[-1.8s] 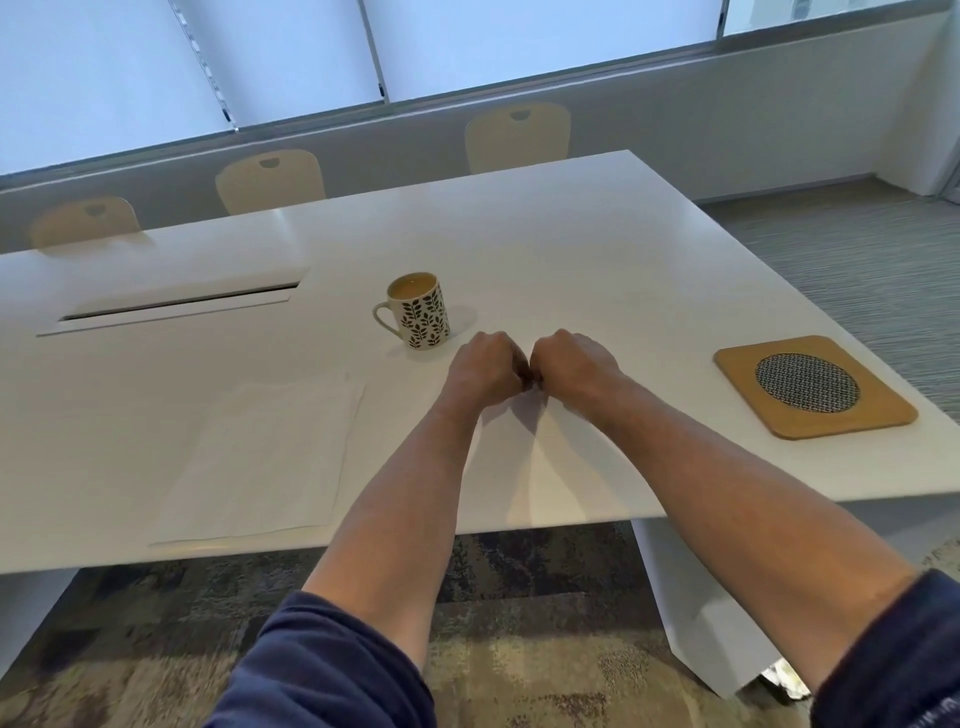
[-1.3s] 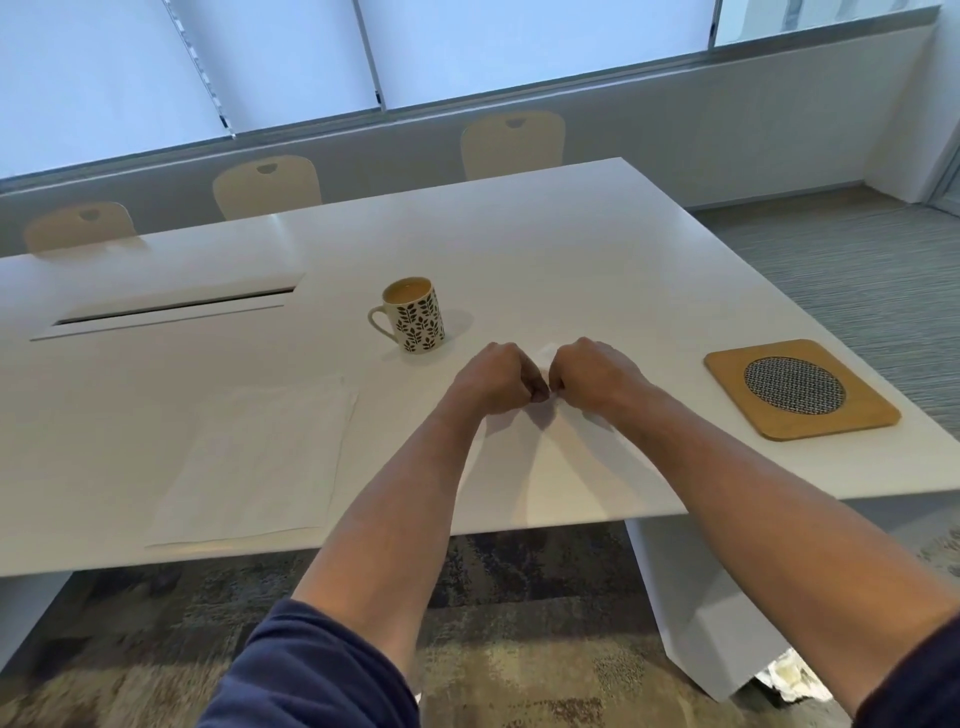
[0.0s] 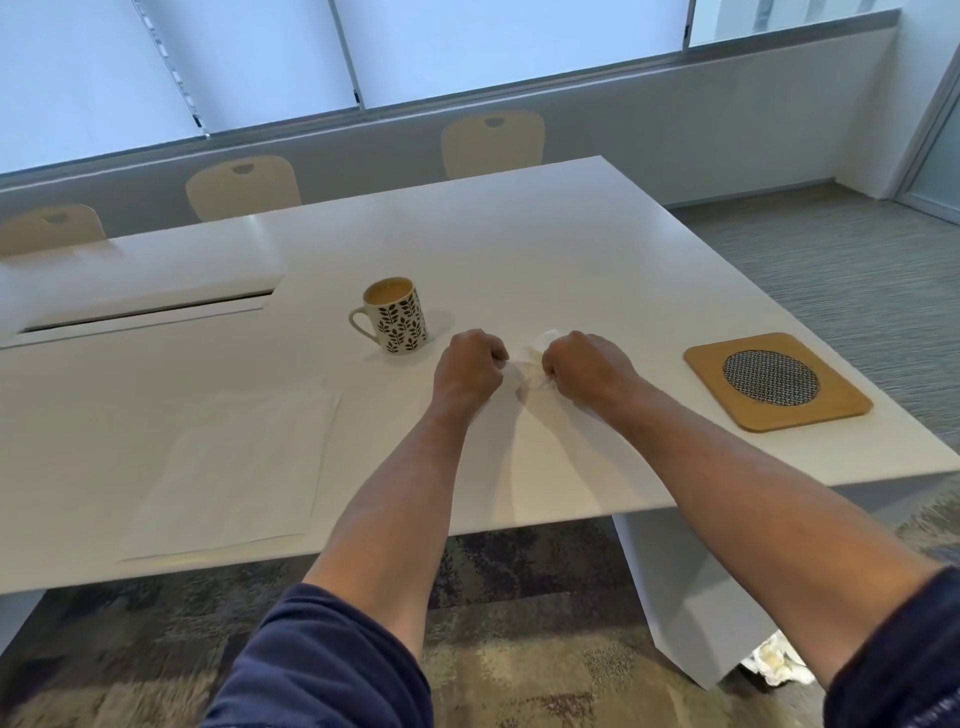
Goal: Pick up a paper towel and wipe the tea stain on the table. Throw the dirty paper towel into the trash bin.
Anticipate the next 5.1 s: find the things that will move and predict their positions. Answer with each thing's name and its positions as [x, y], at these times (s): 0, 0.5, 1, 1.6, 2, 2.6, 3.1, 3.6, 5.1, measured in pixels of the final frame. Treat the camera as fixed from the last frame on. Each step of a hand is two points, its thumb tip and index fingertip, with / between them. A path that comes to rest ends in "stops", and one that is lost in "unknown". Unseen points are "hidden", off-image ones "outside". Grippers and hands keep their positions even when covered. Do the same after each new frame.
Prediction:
crumpled white paper towel: [530, 366] [539, 353] [509, 403] [593, 302] [738, 273] outside outside hidden hidden
left hand: [486, 364]/[504, 361] [498, 367]/[515, 366] [473, 377]/[483, 382] [559, 277]/[558, 292] [706, 251]/[705, 258] outside outside [946, 539]/[928, 540] outside
right hand: [573, 368]/[558, 372] [586, 353]/[573, 358] [554, 409]/[534, 416] [638, 304]/[618, 298] [791, 277]/[783, 270] outside outside outside outside

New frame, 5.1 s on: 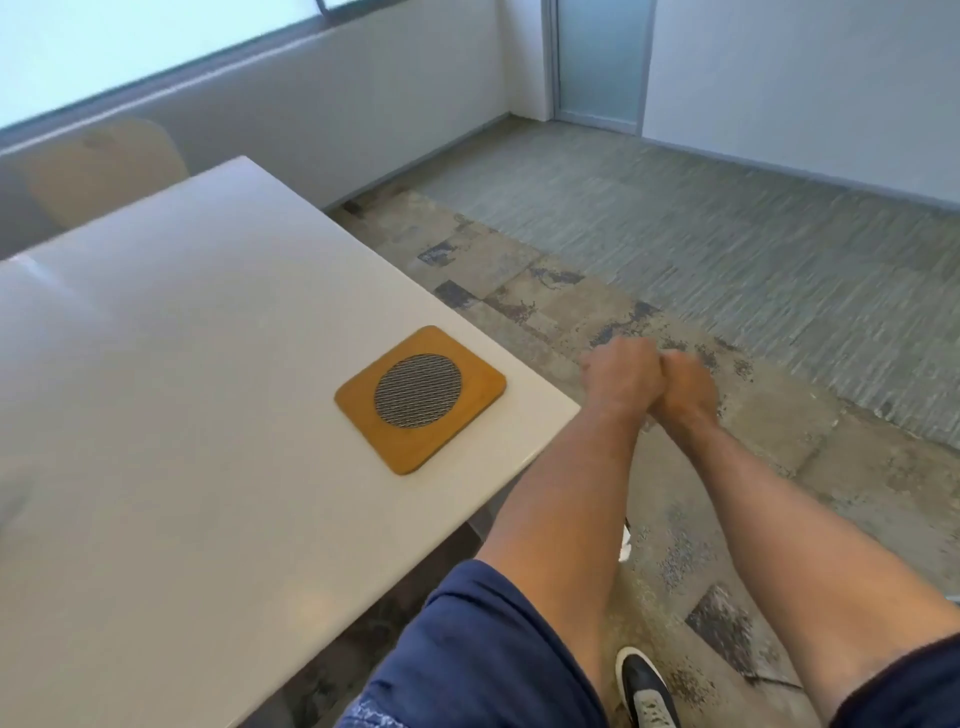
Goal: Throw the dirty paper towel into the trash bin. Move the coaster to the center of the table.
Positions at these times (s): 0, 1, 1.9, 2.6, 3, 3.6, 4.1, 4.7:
square wooden coaster with mesh center: [418, 393] [418, 393] [410, 399] [413, 396] [413, 396] [369, 414] [296, 449] [201, 518]
left hand: [637, 362]/[639, 366] [283, 343]/[283, 334] [417, 462]/[329, 396] [423, 465]/[338, 394] [409, 480]/[322, 388] [347, 507]/[277, 401] [253, 560]/[192, 440] [153, 637]/[82, 525]
right hand: [650, 387]/[647, 398] [309, 360]/[326, 375] [364, 384]/[431, 344] [365, 385]/[439, 334] [368, 382]/[441, 336] [361, 379]/[399, 356] [283, 425]/[311, 408] [179, 499]/[206, 477]

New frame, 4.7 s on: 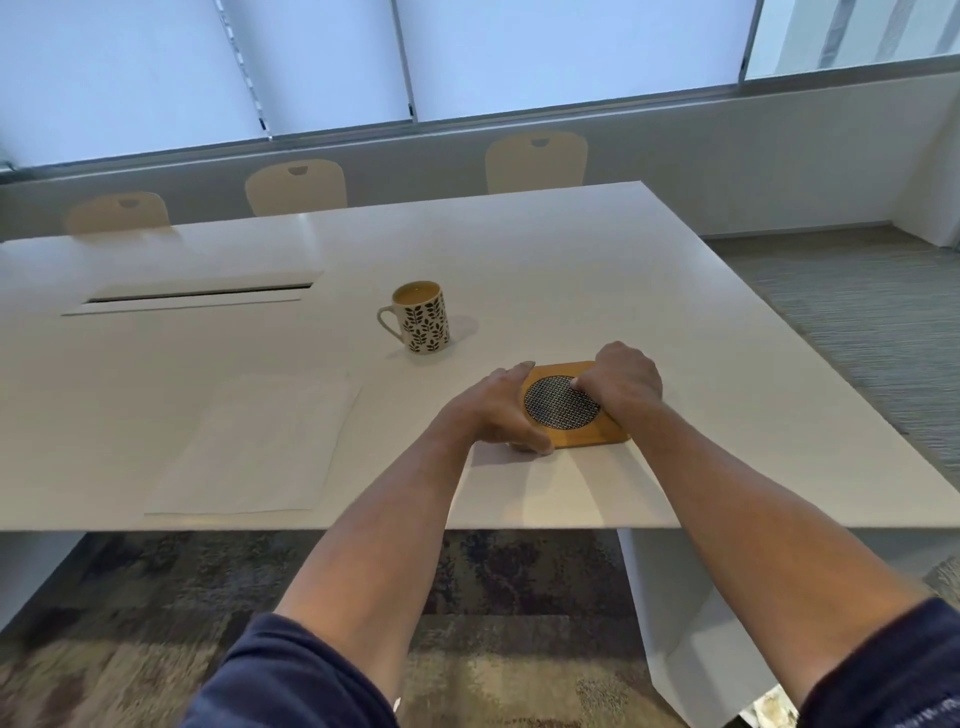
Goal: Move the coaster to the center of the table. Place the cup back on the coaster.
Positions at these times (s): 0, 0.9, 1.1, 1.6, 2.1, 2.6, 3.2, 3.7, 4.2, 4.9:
square wooden coaster with mesh center: [564, 404] [551, 409] stops
left hand: [547, 447]/[526, 363] [534, 451]/[511, 389] [532, 454]/[510, 390] [535, 452]/[506, 385] [537, 444]/[505, 384] [523, 412]/[494, 362] [408, 335]/[405, 344] [384, 321]/[364, 307] [379, 323]/[388, 326] [382, 312]/[386, 324]
right hand: [575, 382]/[597, 380] [558, 390]/[594, 388] [558, 390]/[594, 392] [559, 393]/[593, 390] [560, 391]/[592, 389] [562, 385]/[585, 360] [490, 350]/[498, 348] [419, 336]/[457, 293] [388, 331]/[427, 304] [395, 330]/[429, 304]

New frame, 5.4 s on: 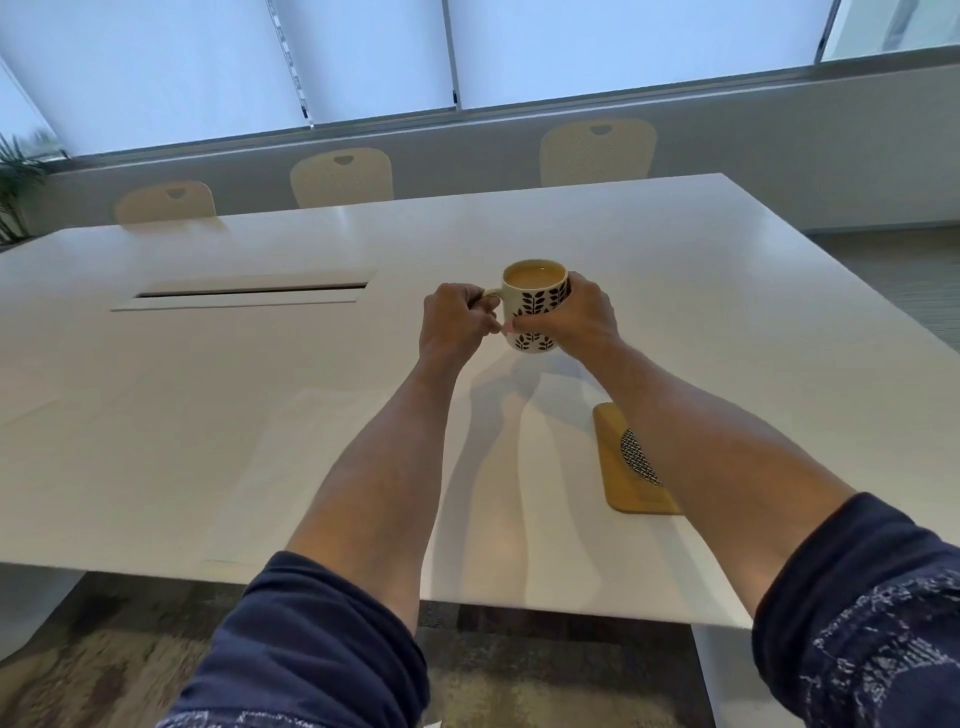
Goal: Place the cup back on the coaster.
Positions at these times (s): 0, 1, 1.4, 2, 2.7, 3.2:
white mug with black leaf pattern: [535, 305] [635, 363] [667, 395] [677, 421] stops
left hand: [485, 313]/[489, 323] [594, 353]/[581, 358] [625, 388]/[611, 383] [633, 415]/[620, 408] [636, 419]/[620, 412] [633, 425]/[611, 419]
right hand: [502, 322]/[543, 289] [601, 381]/[648, 340] [633, 413]/[682, 368] [644, 439]/[695, 388] [645, 443]/[696, 394] [657, 460]/[691, 386]

